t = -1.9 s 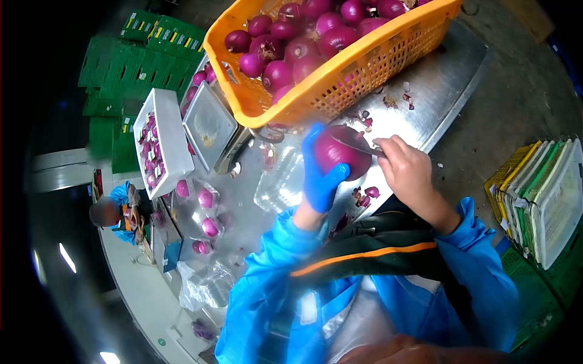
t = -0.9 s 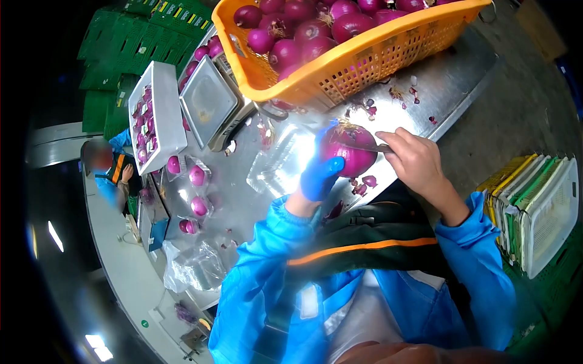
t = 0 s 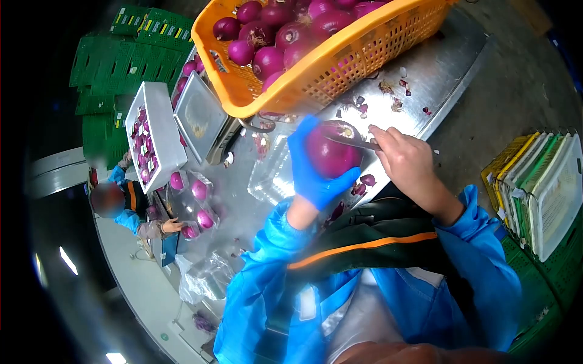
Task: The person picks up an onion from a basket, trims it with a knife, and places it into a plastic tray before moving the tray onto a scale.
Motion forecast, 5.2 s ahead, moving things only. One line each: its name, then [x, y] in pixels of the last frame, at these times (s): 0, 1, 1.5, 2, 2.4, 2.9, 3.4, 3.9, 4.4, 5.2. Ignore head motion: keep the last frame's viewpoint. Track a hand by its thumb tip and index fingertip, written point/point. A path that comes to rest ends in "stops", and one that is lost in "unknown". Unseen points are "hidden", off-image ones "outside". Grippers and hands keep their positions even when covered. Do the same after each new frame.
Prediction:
curved knife: [360, 143] [377, 119] [394, 113] [367, 133] [370, 133] [377, 129] [366, 137] [376, 136] [345, 136] [340, 157]
red onion: [333, 149] [344, 158] [342, 164] [305, 184] [199, 128] [198, 131] [198, 131] [200, 126] [215, 215] [196, 219]
red onion: [205, 218] [205, 218] [205, 218] [205, 218] [205, 218] [205, 218] [205, 218] [205, 218] [205, 218] [185, 230]
clear plastic tray: [261, 182] [261, 182] [261, 182] [261, 182] [261, 182] [255, 178] [231, 210] [222, 213] [222, 213] [196, 219]
left hand: [356, 168]/[313, 123] [361, 190]/[315, 123] [351, 196]/[316, 128] [322, 206]/[286, 158] [210, 125]/[185, 127] [247, 182]/[224, 175] [236, 215]/[218, 212] [212, 120]/[189, 118] [224, 210]/[203, 212] [204, 216]/[191, 215]
right hand: [381, 152]/[373, 132] [364, 127]/[364, 115] [385, 129]/[388, 128] [354, 150]/[357, 153] [362, 151]/[364, 155] [377, 142]/[381, 133] [366, 151]/[366, 144] [369, 151]/[372, 156] [344, 153]/[349, 156] [332, 166]/[336, 163]

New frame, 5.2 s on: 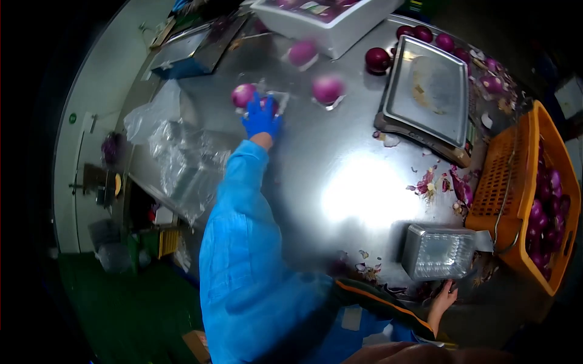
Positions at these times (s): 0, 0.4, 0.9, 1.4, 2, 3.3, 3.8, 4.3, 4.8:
curved knife: [458, 281] [463, 283] [465, 289] [476, 290] [479, 293] [477, 296] [489, 298] [511, 318] [486, 312]
red onion: hidden hidden [527, 233] [527, 233] [527, 240] [531, 215] [555, 228] [501, 308] [474, 290]
clear plastic tray: [271, 108] [261, 102] stops
clear plastic tray: [441, 254] [441, 254] [443, 252] [420, 202] hidden hidden hidden [453, 251] [453, 251]
left hand: [278, 116]/[270, 96] [415, 178]/[431, 159] [423, 276]/[419, 271] [399, 205]/[399, 193] [521, 242]/[540, 237] [536, 226]/[535, 216] [565, 223]/[563, 215] [512, 314]/[515, 286] [494, 282]/[488, 281]
right hand: [449, 278]/[446, 275] [451, 281]/[451, 280] [456, 286]/[454, 287] [466, 290]/[464, 289] [473, 290]/[473, 291] [468, 296]/[468, 296] [482, 299]/[483, 294] [508, 326]/[506, 302] [485, 317]/[487, 312]

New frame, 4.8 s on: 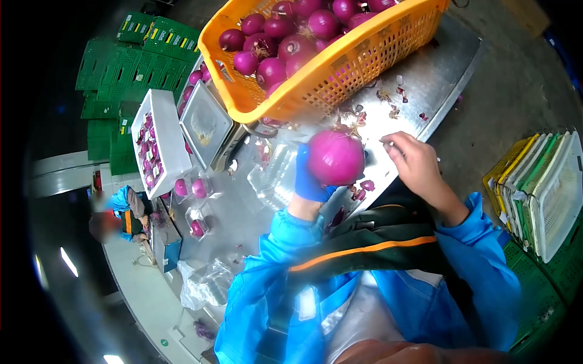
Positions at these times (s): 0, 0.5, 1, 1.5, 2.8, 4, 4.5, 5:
curved knife: [383, 143] [373, 148] [374, 134] [360, 123] [377, 111] [363, 117] [366, 144] [360, 145]
red onion: [335, 157] [345, 167] [340, 154] [349, 160] [341, 153] [343, 161] [332, 158] [344, 187]
left hand: [305, 143]/[334, 133] [321, 156]/[349, 140] [328, 160]/[322, 127] [355, 172]/[332, 129] [354, 179]/[320, 122] [329, 168]/[332, 125] [302, 147]/[335, 130] [312, 157]/[362, 153]
right hand: [389, 148]/[388, 140] [390, 149]/[384, 136] [374, 146]/[365, 144] [358, 142]/[366, 131] [371, 134]/[366, 118] [359, 138]/[356, 130] [378, 150]/[379, 141] [375, 150]/[369, 141]

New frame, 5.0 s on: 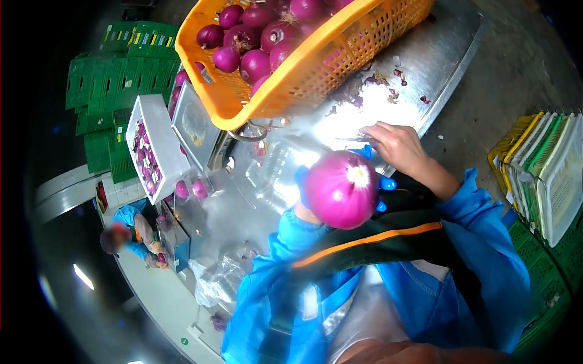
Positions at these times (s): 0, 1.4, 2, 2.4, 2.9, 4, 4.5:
curved knife: [357, 138] [390, 151] [352, 147] [350, 118] [341, 137] [347, 130] [368, 133]
red onion: [342, 189] [324, 162] [333, 161] [326, 171] [229, 198] [208, 223] [208, 223]
left hand: [304, 162]/[360, 152] [327, 175]/[310, 133] [326, 174]/[320, 133] [327, 188]/[310, 138] [247, 194]/[214, 187] [250, 194]/[236, 175] [301, 200]/[299, 196]
right hand: [374, 142]/[367, 134] [379, 159]/[378, 137] [375, 154]/[365, 133] [355, 148]/[353, 126] [336, 160]/[336, 162] [340, 148]/[343, 146] [358, 145]/[360, 147]

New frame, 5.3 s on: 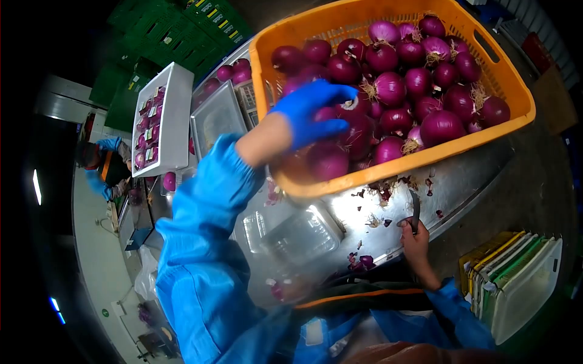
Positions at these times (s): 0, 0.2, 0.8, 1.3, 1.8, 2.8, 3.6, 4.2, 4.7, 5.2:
curved knife: [415, 212] [422, 203] [427, 214] [461, 213] [399, 249] [386, 245] [401, 232] [389, 251] [393, 233] [381, 246]
red onion: [355, 132] [363, 134] [367, 133] [426, 213] [373, 262] [371, 263] [368, 254] [367, 273] [372, 268] [370, 256]
left hand: [340, 126]/[353, 95] [363, 139]/[380, 121] [377, 133]/[381, 122] [412, 221]/[404, 143] [358, 254]/[375, 233] [382, 276]/[365, 223] [361, 268]/[363, 223] [359, 278]/[371, 239] [358, 273]/[367, 231] [368, 271]/[348, 221]
right hand: [403, 221]/[402, 223] [411, 212]/[408, 214] [415, 224]/[411, 224] [439, 241]/[428, 203] [405, 260]/[407, 248] [399, 253]/[402, 240] [394, 251]/[390, 245] [404, 252]/[400, 239] [389, 249]/[380, 236] [395, 257]/[398, 239]

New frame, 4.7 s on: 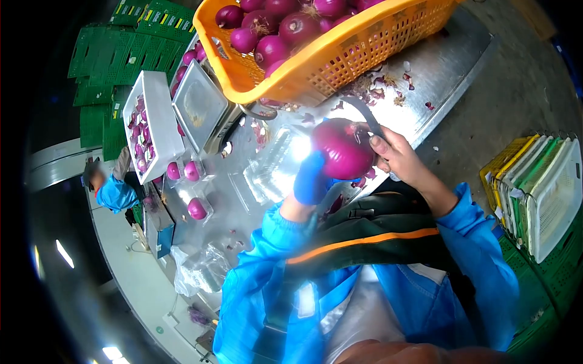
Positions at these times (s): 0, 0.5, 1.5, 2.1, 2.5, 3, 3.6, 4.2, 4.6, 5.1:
curved knife: [372, 122] [362, 137] [377, 123] [337, 134] [346, 123] [361, 127] [371, 119] [393, 121] [400, 113] [397, 93]
red onion: [343, 149] [342, 141] [309, 169] [242, 190] [237, 189] [198, 208] [187, 210] stops
clear plastic tray: [242, 189] [242, 189] [242, 189] [242, 189] [237, 187] [199, 207] [188, 209] stops
clear plastic tray: hidden hidden hidden [291, 165] [291, 165] [291, 165] [291, 165] [290, 162] [212, 173] [215, 133]
left hand: [325, 156]/[336, 121] [346, 159]/[313, 118] [318, 192]/[296, 137] [257, 189]/[234, 180] [257, 182]/[244, 168] [211, 203]/[199, 194] [234, 173]/[224, 156] [313, 188]/[305, 185] [236, 183]/[233, 195] [249, 65]/[247, 30]
right hand: [371, 138]/[361, 132] [384, 148]/[377, 125] [371, 144]/[371, 124] [336, 158]/[337, 154] [341, 141]/[345, 142] [351, 132]/[353, 136] [363, 132]/[365, 128] [382, 131]/[383, 138] [385, 125]/[384, 129] [385, 108]/[384, 111]

